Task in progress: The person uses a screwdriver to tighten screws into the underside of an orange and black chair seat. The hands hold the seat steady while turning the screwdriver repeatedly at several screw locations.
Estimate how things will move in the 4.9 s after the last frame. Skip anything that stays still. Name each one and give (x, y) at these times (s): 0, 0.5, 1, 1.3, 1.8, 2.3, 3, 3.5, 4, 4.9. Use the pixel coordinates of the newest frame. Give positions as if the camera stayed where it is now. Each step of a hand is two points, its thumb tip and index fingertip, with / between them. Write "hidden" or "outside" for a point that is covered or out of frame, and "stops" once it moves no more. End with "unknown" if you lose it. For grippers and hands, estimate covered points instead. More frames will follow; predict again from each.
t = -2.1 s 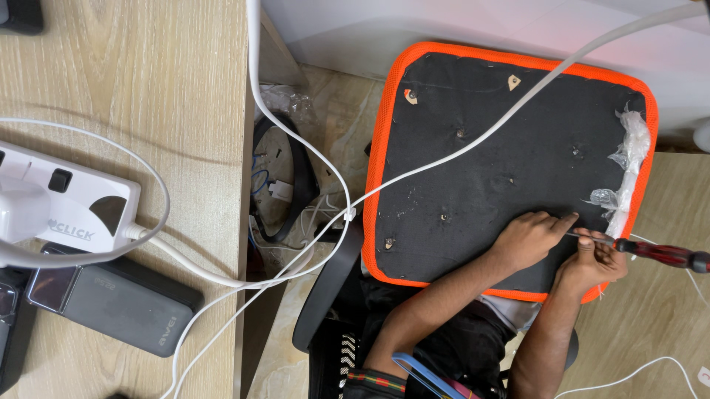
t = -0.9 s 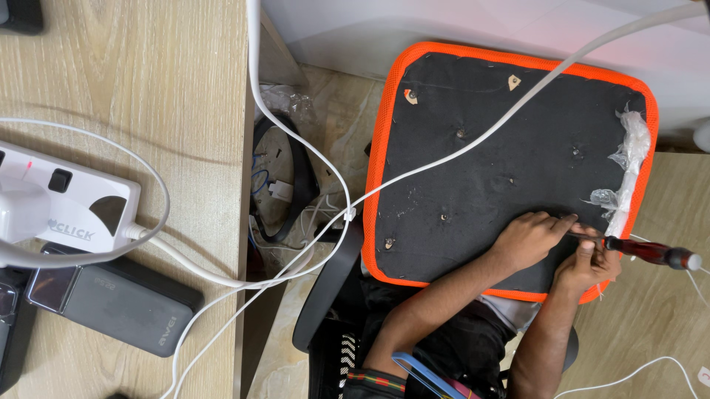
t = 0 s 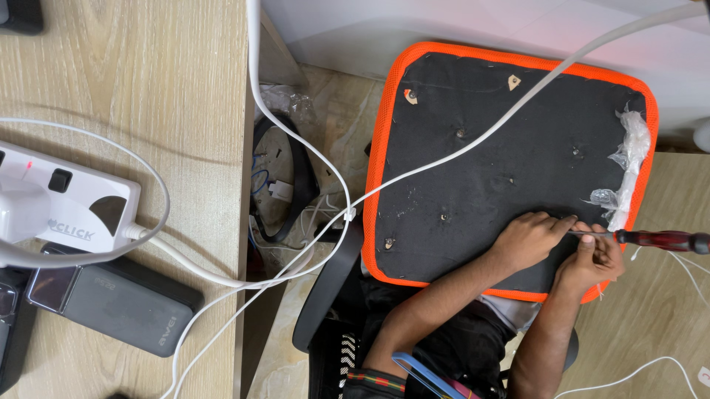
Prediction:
red and black screwdriver: (643, 238) (639, 235) (643, 239) (641, 242) (642, 243) (639, 236) (632, 237) (642, 243) (635, 249) (619, 243)
right hand: (587, 230)/(593, 230) (581, 230)/(590, 232) (583, 231)/(599, 223) (576, 226)/(592, 231) (585, 230)/(594, 230) (582, 230)/(590, 229) (581, 231)/(589, 226) (586, 233)/(596, 226) (580, 230)/(590, 234) (603, 252)/(609, 225)

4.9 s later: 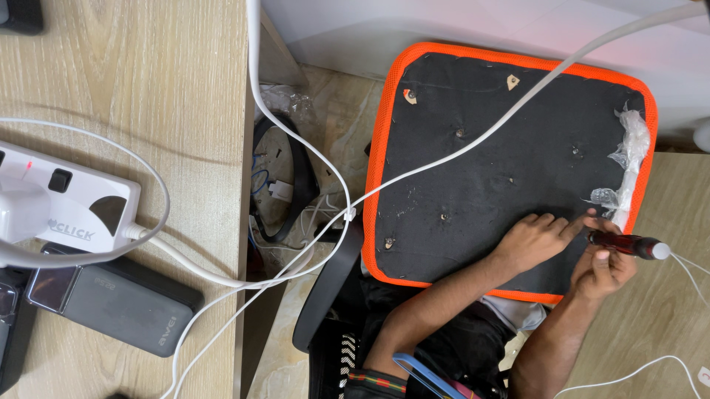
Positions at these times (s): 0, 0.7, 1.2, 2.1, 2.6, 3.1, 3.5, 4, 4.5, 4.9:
red and black screwdriver: (619, 243) (630, 251) (628, 256) (632, 261) (630, 264) (632, 264) (627, 266) (621, 262) (617, 272) (623, 266)
left hand: (565, 233)/(581, 213) (559, 231)/(581, 211) (563, 236)/(570, 226) (565, 236)/(598, 222) (566, 238)/(562, 237) stops
right hand: (603, 251)/(609, 225) (607, 245)/(635, 244) (619, 262)/(634, 241) (646, 273)/(677, 263) (643, 286)/(664, 253) (646, 292)/(643, 272) (631, 286)/(635, 271) (631, 287)/(651, 252) (626, 287)/(626, 263) (630, 284)/(628, 265)

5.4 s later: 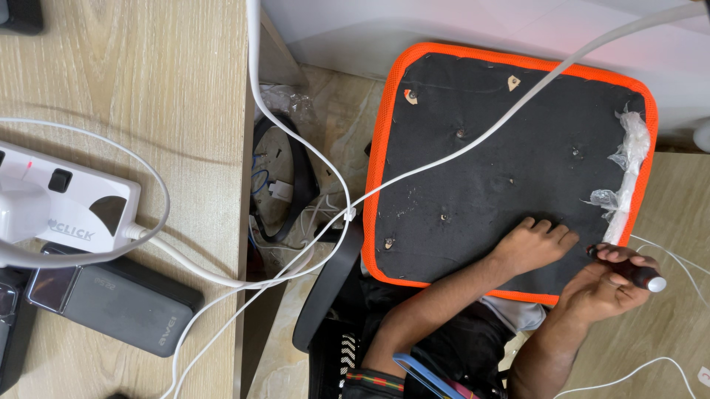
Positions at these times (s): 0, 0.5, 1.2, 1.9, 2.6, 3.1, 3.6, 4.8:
red and black screwdriver: (619, 266) (612, 266) (615, 275) (626, 255) (632, 259) (629, 251) (631, 251) (620, 232)
left hand: (565, 239)/(561, 235) (564, 238)/(555, 238) (565, 240)/(558, 240) (562, 236)/(559, 236) (561, 234)/(556, 235) (556, 234)/(552, 236) (554, 233)/(550, 234) (547, 226)/(542, 228)
right hand: (618, 279)/(629, 262) (622, 291)/(623, 262) (619, 289)/(619, 278) (636, 268)/(638, 255) (664, 278)/(639, 255) (663, 269)/(633, 246) (669, 279)/(642, 245) (612, 232)/(600, 224)

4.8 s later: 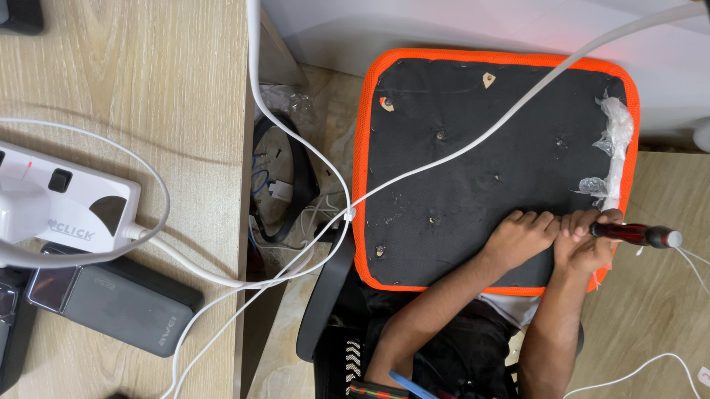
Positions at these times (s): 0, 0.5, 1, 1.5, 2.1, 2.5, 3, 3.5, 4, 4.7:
red and black screwdriver: (620, 232) (613, 245) (619, 245) (622, 233) (618, 251) (625, 245) (627, 229) (610, 228) (610, 240) (614, 234)
right hand: (612, 231)/(601, 224) (591, 250)/(594, 233) (604, 245)/(589, 234) (613, 239)/(588, 222) (634, 269)/(619, 248) (655, 266)/(624, 234) (570, 214)/(583, 220) (556, 217)/(574, 219) stops

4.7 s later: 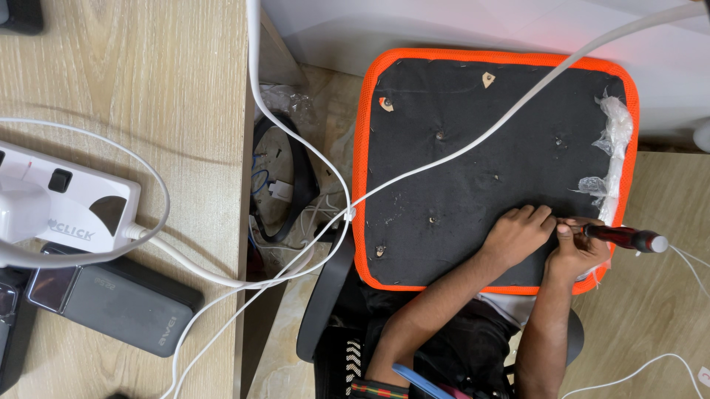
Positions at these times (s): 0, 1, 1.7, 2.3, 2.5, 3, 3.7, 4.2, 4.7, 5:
red and black screwdriver: (612, 234) (606, 239) (619, 231) (613, 228) (619, 224) (622, 223) (607, 226) (618, 221) (619, 223) (618, 230)
right hand: (559, 220)/(571, 223) (600, 245)/(589, 225) (559, 219)/(574, 218) (560, 216)/(560, 219) (565, 219)/(567, 215) (566, 218)/(577, 212) (553, 222)/(564, 219) (564, 221)/(571, 216) (565, 220)/(573, 216) (562, 219)/(582, 212)

